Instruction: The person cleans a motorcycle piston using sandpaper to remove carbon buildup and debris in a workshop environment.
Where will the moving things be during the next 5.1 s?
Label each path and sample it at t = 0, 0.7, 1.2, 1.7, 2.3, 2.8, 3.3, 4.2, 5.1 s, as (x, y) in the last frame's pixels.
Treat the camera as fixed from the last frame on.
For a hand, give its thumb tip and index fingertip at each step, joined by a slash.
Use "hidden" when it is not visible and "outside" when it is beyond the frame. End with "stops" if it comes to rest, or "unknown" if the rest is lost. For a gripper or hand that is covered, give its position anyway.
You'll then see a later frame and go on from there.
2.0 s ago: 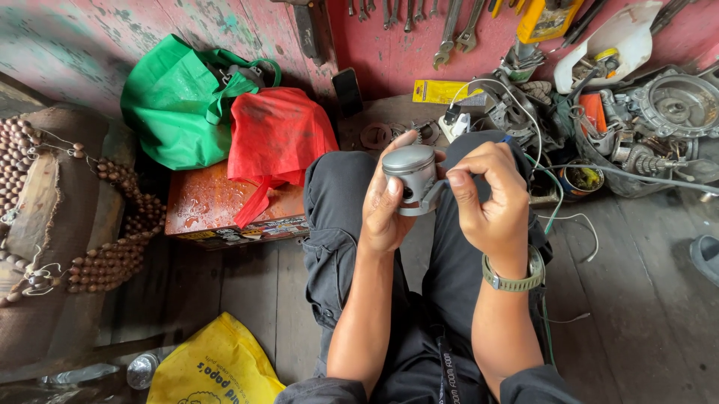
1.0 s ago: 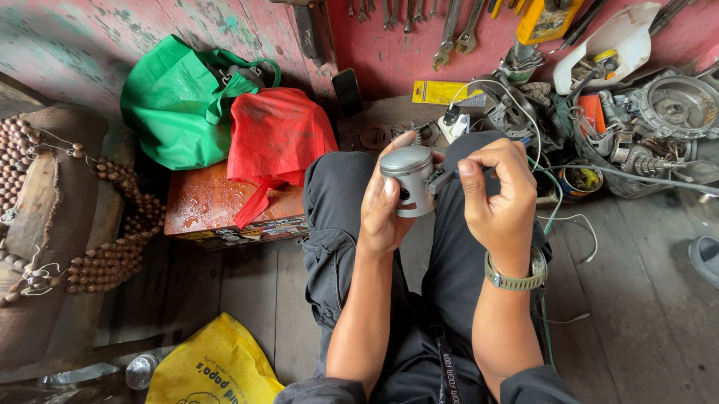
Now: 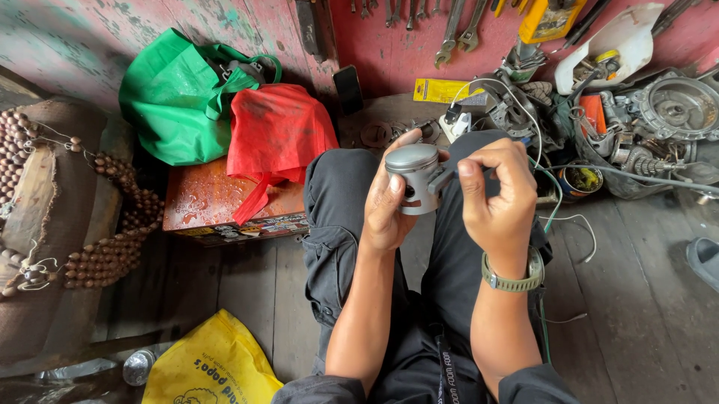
dark sandpaper strip: (444, 178) (441, 181) (442, 179) (444, 177) (451, 172) (449, 172) (436, 182) (428, 179) (436, 168)
right hand: (464, 155)/(463, 166) (458, 157)/(459, 168) (462, 156)/(463, 167) (462, 155)/(464, 165) (472, 151)/(471, 161) (466, 154)/(480, 165) (451, 160)/(469, 169) (446, 165)/(454, 168) (457, 156)/(460, 162)

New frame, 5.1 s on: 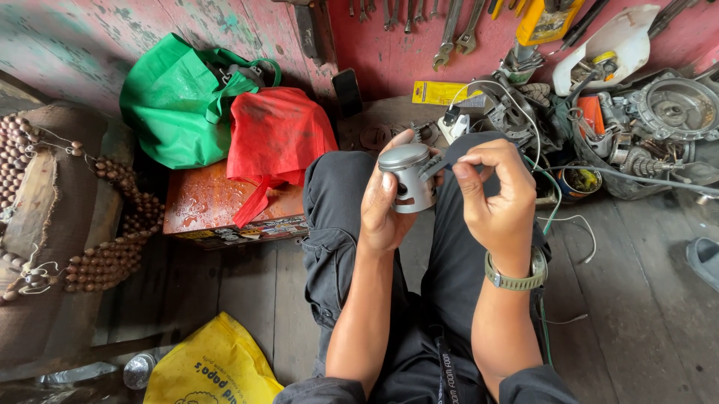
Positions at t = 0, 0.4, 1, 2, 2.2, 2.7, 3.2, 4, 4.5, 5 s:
dark sandpaper strip: (435, 169) (431, 174) (432, 170) (420, 183) (431, 170) (432, 170) (430, 175) (433, 173) (426, 178) (417, 189)
right hand: (456, 158)/(459, 163) (449, 160)/(454, 166) (453, 157)/(456, 165) (440, 166)/(446, 170) (451, 159)/(456, 165) (454, 158)/(457, 164) (451, 162)/(455, 167) (453, 161)/(456, 166) (447, 164)/(451, 168) (437, 170)/(441, 174)

